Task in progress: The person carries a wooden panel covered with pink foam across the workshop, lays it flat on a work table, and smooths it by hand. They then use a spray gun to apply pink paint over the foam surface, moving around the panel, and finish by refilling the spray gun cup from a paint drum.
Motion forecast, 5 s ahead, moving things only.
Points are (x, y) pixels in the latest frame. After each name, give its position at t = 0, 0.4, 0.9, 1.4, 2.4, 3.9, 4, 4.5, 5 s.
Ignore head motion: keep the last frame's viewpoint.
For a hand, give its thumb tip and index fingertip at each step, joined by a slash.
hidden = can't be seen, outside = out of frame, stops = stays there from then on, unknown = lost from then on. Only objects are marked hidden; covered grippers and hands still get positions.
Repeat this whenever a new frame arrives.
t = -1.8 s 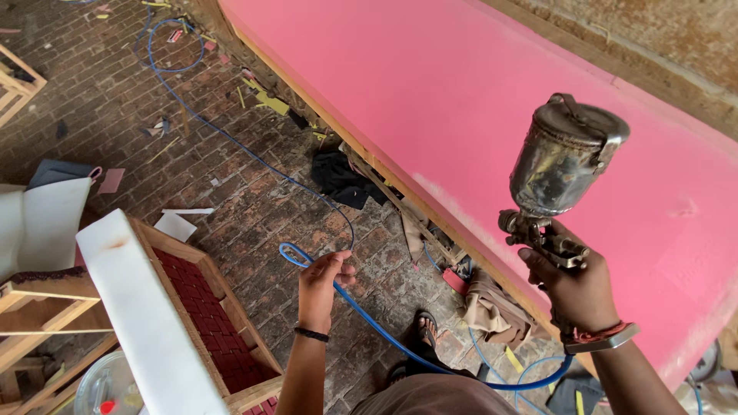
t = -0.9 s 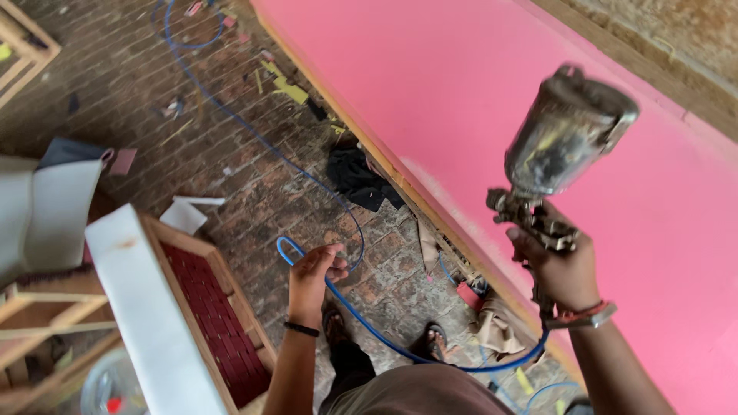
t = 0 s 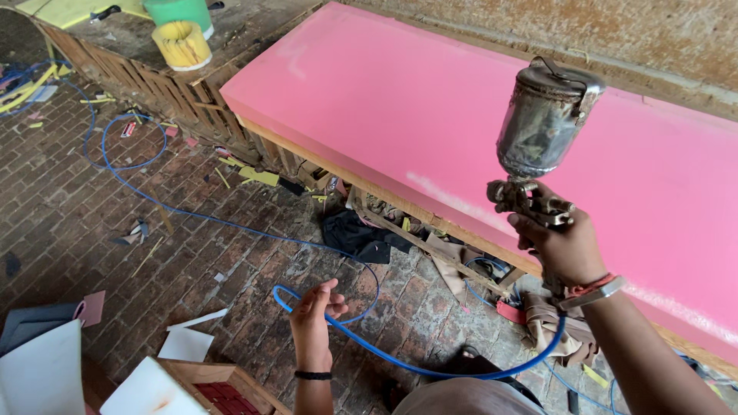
metal spray gun with cup: (530, 171) (507, 167) (509, 183) (527, 271) outside (506, 229) (483, 219) (459, 223) (448, 208)
round metal spray cup lid: (559, 80) (526, 84) (537, 116) (623, 208) outside (580, 156) (547, 144) (520, 153) (506, 149)
blue air hose: (343, 330) (332, 306) (320, 271) (290, 259) (351, 287) (286, 260) (272, 255) (262, 236) (263, 219)
left hand: (324, 287)/(334, 281) (310, 269)/(320, 265) (307, 235)/(319, 233) (295, 220)/(308, 225) (364, 253)/(374, 262) (280, 217)/(298, 225) (266, 213)/(284, 222) (260, 199)/(279, 210) (258, 176)/(278, 191)
right hand: (516, 220)/(523, 189) (493, 206)/(498, 181) (490, 219)/(492, 202) (478, 293)/(507, 277) outside (467, 261)/(484, 241) (446, 249)/(460, 233) (419, 252)/(440, 236) (410, 233)/(427, 221)

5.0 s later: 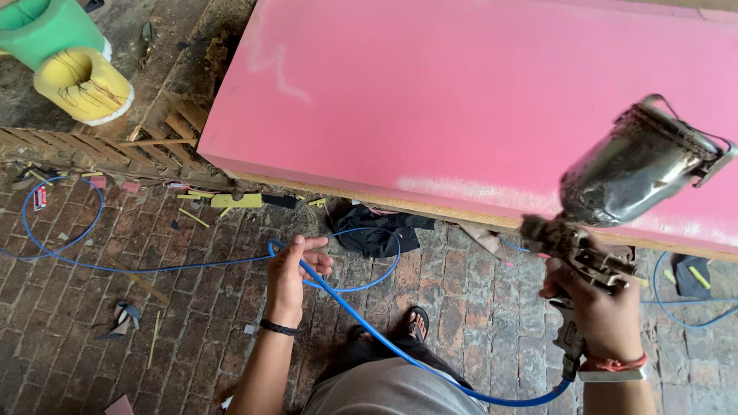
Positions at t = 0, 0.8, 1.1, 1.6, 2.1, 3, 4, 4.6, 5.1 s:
metal spray gun with cup: (594, 216) (480, 254) (459, 260) (412, 231) (300, 228) (223, 116) (283, 222) (274, 163) (317, 214)
round metal spray cup lid: (677, 127) (571, 172) (559, 180) (479, 144) (347, 147) outside (330, 141) (315, 60) (369, 127)
blue air hose: (326, 287) (300, 262) (298, 258) (267, 268) (239, 245) (223, 239) (248, 237) (247, 242) (256, 239)
left hand: (297, 238)/(324, 242) (228, 208)/(261, 222) (223, 205)/(257, 219) (181, 205)/(218, 218) (131, 191)/(170, 203) (102, 169)/(139, 180) (140, 168)/(173, 181) (141, 166)/(177, 179) (148, 173)/(185, 189)
right hand: (554, 260)/(558, 234) (434, 288)/(445, 273) (414, 297)/(432, 272) (369, 269)/(396, 238) (266, 268)/(282, 254) (201, 156)/(220, 132) (246, 257)/(281, 231) (241, 194)/(267, 170) (279, 251)/(301, 235)

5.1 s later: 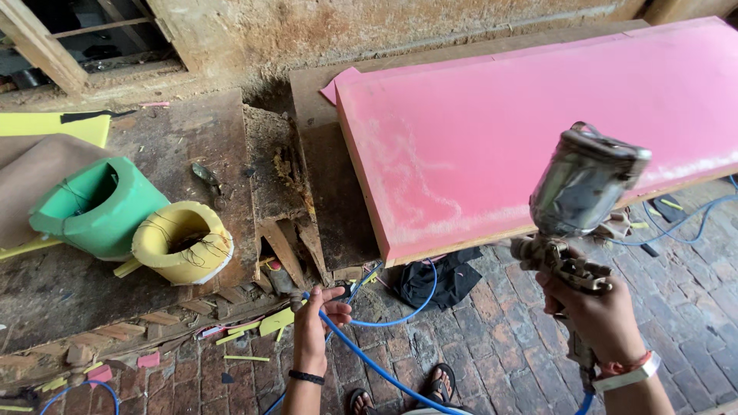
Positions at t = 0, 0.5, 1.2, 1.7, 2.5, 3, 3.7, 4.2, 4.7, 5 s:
metal spray gun with cup: (563, 231) (584, 169) (601, 206) (662, 271) (686, 302) (727, 261) outside outside outside outside
round metal spray cup lid: (605, 143) (692, 62) (669, 118) outside outside outside (724, 117) (693, 108) (660, 104) (700, 88)
blue air hose: (340, 334) (337, 346) (343, 341) (486, 347) (550, 298) stops
left hand: (313, 287)/(341, 291) (312, 290)/(339, 293) (320, 295)/(346, 300) (383, 322)/(375, 312) outside/(712, 228) outside (673, 105)/(696, 132) (629, 113)/(658, 121) (606, 131)/(607, 123) (654, 148)/(634, 146)
right hand: (540, 279)/(541, 259) (544, 211)/(555, 180) (564, 240)/(569, 229) (621, 301)/(630, 278) (674, 345)/(700, 316) (718, 301)/outside outside outside outside outside

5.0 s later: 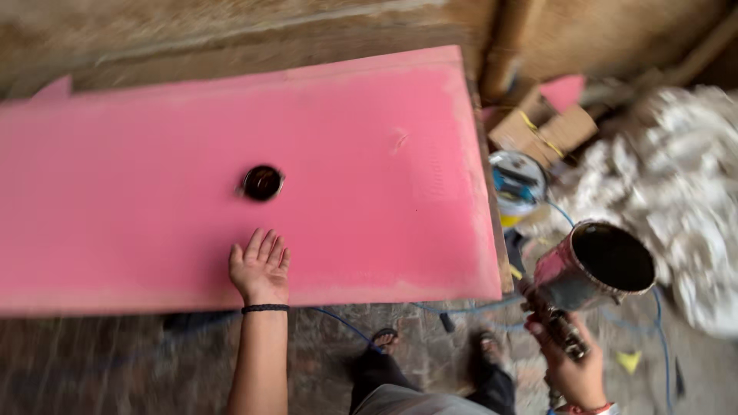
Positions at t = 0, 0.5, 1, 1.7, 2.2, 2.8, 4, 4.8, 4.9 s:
metal spray gun with cup: (571, 286) (466, 278) outside outside outside hidden outside outside outside
blue air hose: (346, 324) (346, 324) (346, 324) (346, 324) (346, 324) outside outside outside outside
left hand: (233, 245)/(261, 228) outside outside outside outside outside outside outside outside
right hand: (535, 331)/(542, 316) (486, 320)/(470, 297) outside outside outside outside outside outside outside

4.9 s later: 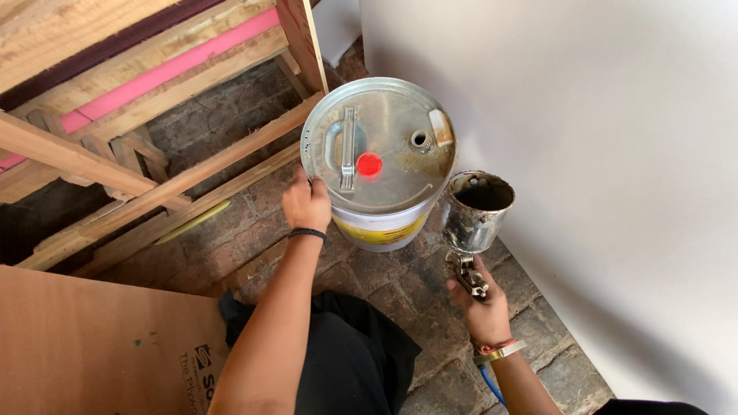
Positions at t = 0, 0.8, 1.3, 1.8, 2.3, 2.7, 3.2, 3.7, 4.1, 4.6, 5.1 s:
metal spray gun with cup: (473, 231) (472, 237) (453, 230) (460, 246) (478, 278) (489, 301) (505, 351) (494, 382) (481, 382) (479, 380) (474, 383)
blue air hose: (492, 385) (500, 389) (492, 375) hidden hidden hidden outside outside outside outside outside
white paint drum with yellow label and red cap: (378, 164) (368, 153) (357, 144) (362, 148) (377, 160) (411, 213) (432, 267) (436, 280) (434, 283) (434, 285) (436, 290)
left hand: (317, 172)/(302, 154) (315, 155)/(291, 125) (305, 119)/(292, 80) (359, 97)/(338, 98) (386, 118)/(355, 113) (400, 178)/(393, 183) (468, 286)/(462, 260) (495, 348)/(480, 316) (483, 350)/(482, 334) (488, 354)/(478, 320) (478, 357)/(478, 347)
right hand: (447, 284)/(473, 255) (452, 293)/(477, 261) (440, 283)/(463, 251) (453, 301)/(474, 267) (476, 333)/(495, 297) (496, 357)/(512, 320) (509, 402)/(523, 369) outside/(509, 400) outside/(497, 403) outside/(496, 400) outside/(492, 408)

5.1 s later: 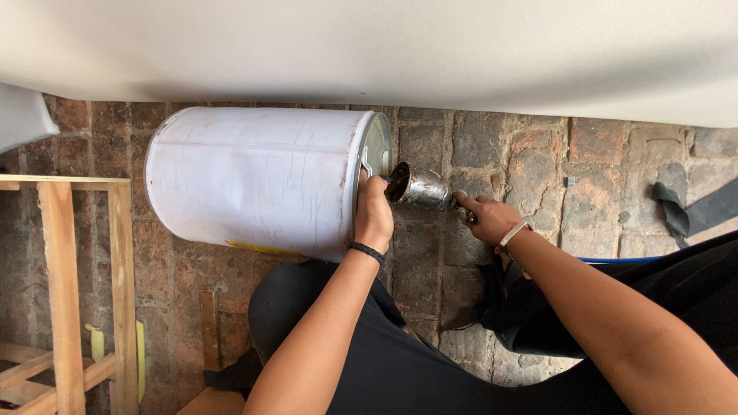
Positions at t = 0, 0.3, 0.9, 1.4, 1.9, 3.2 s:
metal spray gun with cup: (427, 190) (426, 190) (420, 178) (347, 152) (233, 150) (221, 71)
blue air hose: (623, 261) (618, 259) (640, 248) (602, 207) (520, 185) (378, 205)
white paint drum with yellow label and red cap: (268, 180) (268, 180) (252, 178) (192, 168) (99, 154) (48, 161)
left hand: (379, 179)/(380, 169) (379, 180)/(373, 162) (331, 162)/(340, 164) (173, 137)/(152, 141) (47, 124)/(27, 140) outside
right hand: (464, 222)/(454, 190) (465, 222)/(454, 190) (451, 211)/(442, 177) (383, 188)/(373, 150) (281, 193)/(259, 149) (263, 162)/(253, 112)

